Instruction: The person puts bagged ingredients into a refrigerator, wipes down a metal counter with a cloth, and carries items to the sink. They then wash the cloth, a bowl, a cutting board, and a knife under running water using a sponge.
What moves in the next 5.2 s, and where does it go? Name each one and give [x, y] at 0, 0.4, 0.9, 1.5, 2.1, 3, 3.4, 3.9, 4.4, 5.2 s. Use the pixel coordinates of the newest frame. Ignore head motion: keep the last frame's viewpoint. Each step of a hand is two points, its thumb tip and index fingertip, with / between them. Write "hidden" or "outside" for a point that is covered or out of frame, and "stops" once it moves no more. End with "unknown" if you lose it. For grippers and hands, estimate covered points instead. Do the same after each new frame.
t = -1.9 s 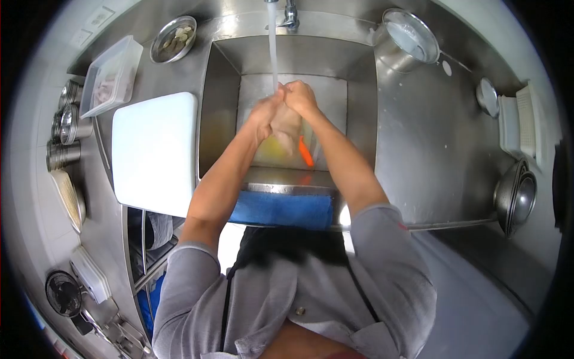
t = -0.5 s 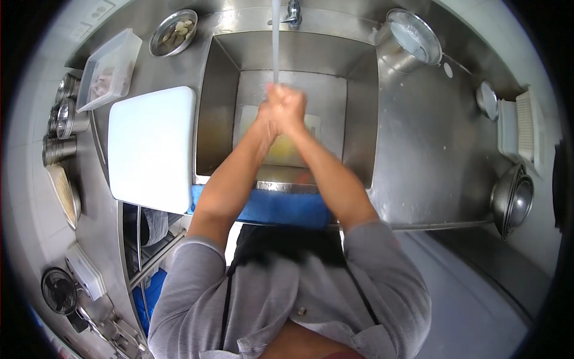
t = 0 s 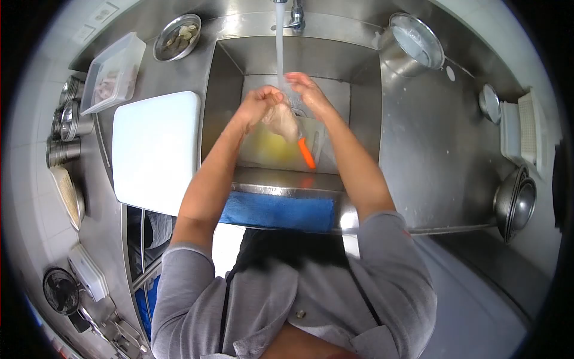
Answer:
beige cloth: [282, 120] [285, 90] [289, 118] [266, 118] [284, 91] [276, 112] [286, 110] [278, 98] [288, 124] [280, 112]
left hand: [281, 95]/[282, 100] [262, 75]/[262, 79] [290, 101]/[293, 102] [273, 94]/[274, 94] [280, 98]/[281, 81] [282, 90]/[294, 92] [281, 97]/[284, 100] [267, 74]/[274, 74] [281, 93]/[290, 93] [287, 102]/[293, 105]
right hand: [291, 88]/[291, 84] [296, 82]/[300, 84] [289, 83]/[293, 95] [263, 114]/[265, 112] [300, 97]/[307, 74] [269, 94]/[273, 93] [280, 87]/[280, 93] [298, 101]/[296, 90] [278, 82]/[286, 90] [277, 91]/[284, 103]

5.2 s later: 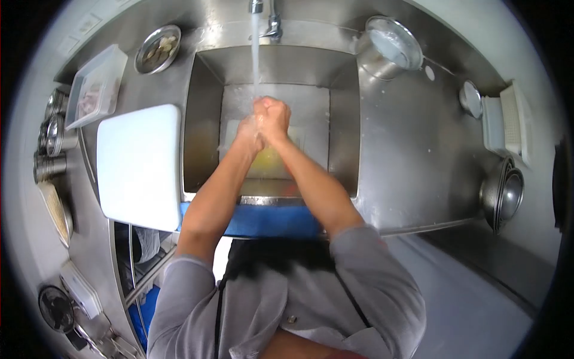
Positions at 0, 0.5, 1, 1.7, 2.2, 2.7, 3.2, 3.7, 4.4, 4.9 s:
beige cloth: [260, 121] [290, 118] [390, 28] [384, 40] stops
orange-handled knife: [279, 151] [279, 151] [279, 151] [271, 132] [257, 125] [254, 127] [264, 146] [264, 154] [256, 149] [254, 148]
soapy blue-green sponge: [388, 45] [388, 45] [388, 45] [388, 45] [388, 45] [393, 44] [275, 131] [270, 126] [274, 119] [268, 123]
left hand: [266, 111]/[272, 114] [281, 91]/[290, 89] [274, 79]/[276, 80] [252, 131]/[253, 140] [259, 127]/[265, 128] [251, 136]/[255, 140] [262, 151]/[267, 149] [256, 159]/[264, 154] [252, 164]/[246, 155] [247, 162]/[243, 155]
right hand: [255, 101]/[263, 112] [293, 113]/[292, 104] [398, 28]/[400, 21] [273, 149]/[272, 139] [318, 90]/[311, 83] [403, 41]/[408, 34] [277, 137]/[278, 123] [277, 132]/[274, 126] [283, 124]/[278, 118] [270, 127]/[272, 126]

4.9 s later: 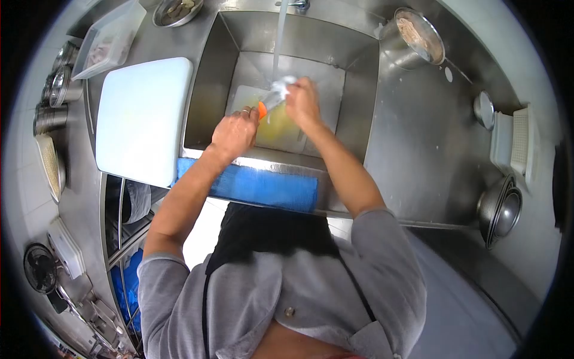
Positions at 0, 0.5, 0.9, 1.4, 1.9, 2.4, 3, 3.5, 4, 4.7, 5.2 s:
orange-handled knife: [265, 106] [268, 103] [268, 106] [269, 103] [265, 103] [258, 101] [254, 95] [249, 92] [254, 97] [258, 92] [215, 68]
soapy blue-green sponge: [283, 87] [275, 91] [285, 90] [272, 92] [274, 90] [299, 73] [328, 69] [318, 65] [333, 68] [321, 72] [315, 98]
left hand: [255, 123]/[251, 115] [257, 121]/[254, 113] [255, 124]/[254, 118] [259, 122]/[258, 114] [252, 123]/[252, 113] [245, 123]/[244, 114] [249, 112]/[247, 105] [244, 113]/[242, 107] [244, 124]/[242, 114] [255, 109]/[251, 106] [223, 98]/[215, 90]
right hand: [283, 93]/[285, 92] [286, 98]/[284, 94] [289, 103]/[285, 96] [279, 105]/[271, 99] [282, 99]/[279, 91] [304, 80]/[301, 75] [329, 78]/[328, 69] [325, 72]/[322, 65] [332, 75]/[330, 69] [321, 77]/[322, 72] [319, 93]/[321, 89]

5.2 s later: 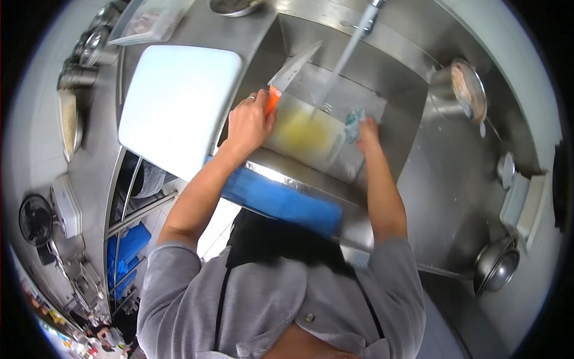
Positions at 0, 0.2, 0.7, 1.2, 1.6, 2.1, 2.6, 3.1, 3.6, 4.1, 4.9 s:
orange-handled knife: [279, 84] [247, 79] [326, 97] [331, 89] [328, 97] stops
soapy blue-green sponge: [354, 125] [345, 126] [365, 118] [400, 173] [400, 173] [399, 167] [303, 101] [314, 92] [266, 78] [280, 86] [308, 87]
small yellow-stained cutting board with handle slot: [305, 135] [305, 135] [305, 135] [305, 135] [303, 127] [312, 126] [305, 97] [299, 124] [300, 122] [305, 127] [282, 107]
left hand: [270, 109]/[264, 98] [244, 111]/[237, 101] [299, 100]/[306, 92] [316, 97]/[313, 95] [339, 135]/[340, 119] [322, 107]/[333, 97] [287, 121]/[288, 109] [274, 147]/[284, 111] [261, 146]/[272, 105] [271, 141]/[281, 106] [263, 137]/[278, 106]
right hand: [359, 120]/[361, 116] [353, 119]/[353, 117] [372, 112]/[375, 112] [401, 178]/[411, 176] [401, 177]/[411, 175] [401, 169]/[408, 168] [301, 108]/[308, 99] [308, 96]/[314, 91] [266, 85]/[271, 71] [276, 92]/[285, 80] [299, 90]/[303, 89]

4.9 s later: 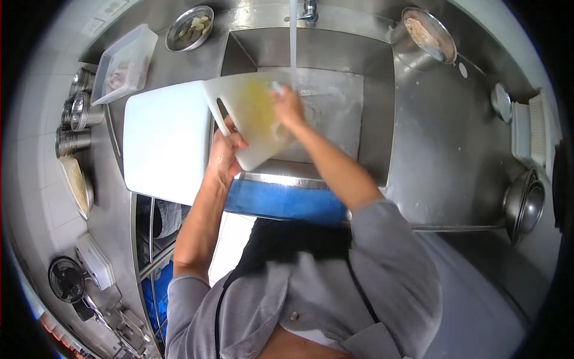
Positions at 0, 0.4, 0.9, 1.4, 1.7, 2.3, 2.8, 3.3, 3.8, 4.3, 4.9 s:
soapy blue-green sponge: [277, 89] [278, 76] [227, 100] [268, 78] [270, 74] [265, 94] [255, 112] [269, 99] [233, 107] [259, 79] [235, 116]
small yellow-stained cutting board with handle slot: [255, 114] [262, 121] [255, 124] [256, 133] [250, 128] [232, 101] [237, 103] [228, 116] [244, 123] [252, 134] [250, 100]
left hand: [244, 145]/[251, 114] [245, 149]/[252, 119] [235, 158]/[241, 126] [237, 172]/[244, 136] [235, 165]/[240, 133] [222, 137]/[226, 107] [225, 136]/[225, 109] [220, 162]/[221, 125] [229, 166]/[232, 130] [235, 165]/[244, 129] [220, 106]/[237, 104]
right hand: [270, 94]/[275, 92] [265, 84]/[269, 80] [229, 108]/[232, 94] [264, 82]/[266, 80] [256, 84]/[259, 82] [261, 102]/[262, 95] [255, 122]/[258, 112] [268, 109]/[270, 98] [241, 115]/[247, 98] [251, 88]/[256, 75] [235, 127]/[236, 106]

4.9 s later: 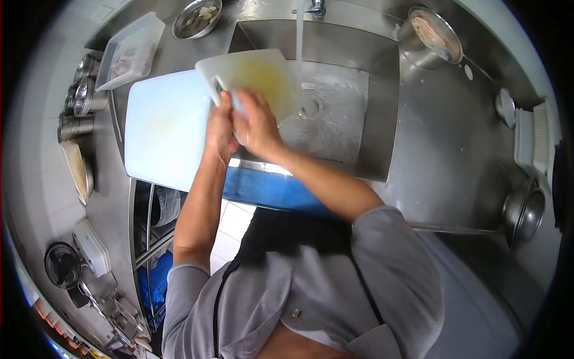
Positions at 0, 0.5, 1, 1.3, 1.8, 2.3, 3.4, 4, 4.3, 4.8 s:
soapy blue-green sponge: [238, 104] [268, 82] [367, 86] [371, 89] [247, 94] [300, 100] [431, 40] stops
small yellow-stained cutting board with handle slot: [254, 88] [259, 107] [305, 89] [304, 103] [291, 121] [260, 99] [308, 88] [337, 91] [292, 82] [298, 88]
left hand: [224, 93]/[241, 92] [220, 108]/[239, 114] [226, 81]/[252, 90] [237, 103]/[243, 92] [255, 131]/[259, 101] [227, 91]/[228, 83] [277, 50]/[279, 53] [300, 44]/[288, 44] [270, 28]/[269, 41] [240, 77]/[242, 50]
right hand: [238, 113]/[239, 92] [269, 93]/[272, 80] [379, 74]/[375, 70] [380, 92]/[368, 81] [252, 99]/[254, 81] [298, 107]/[301, 94] [343, 81]/[360, 82] [389, 110]/[389, 101] [353, 96]/[336, 105] [349, 98]/[346, 101]

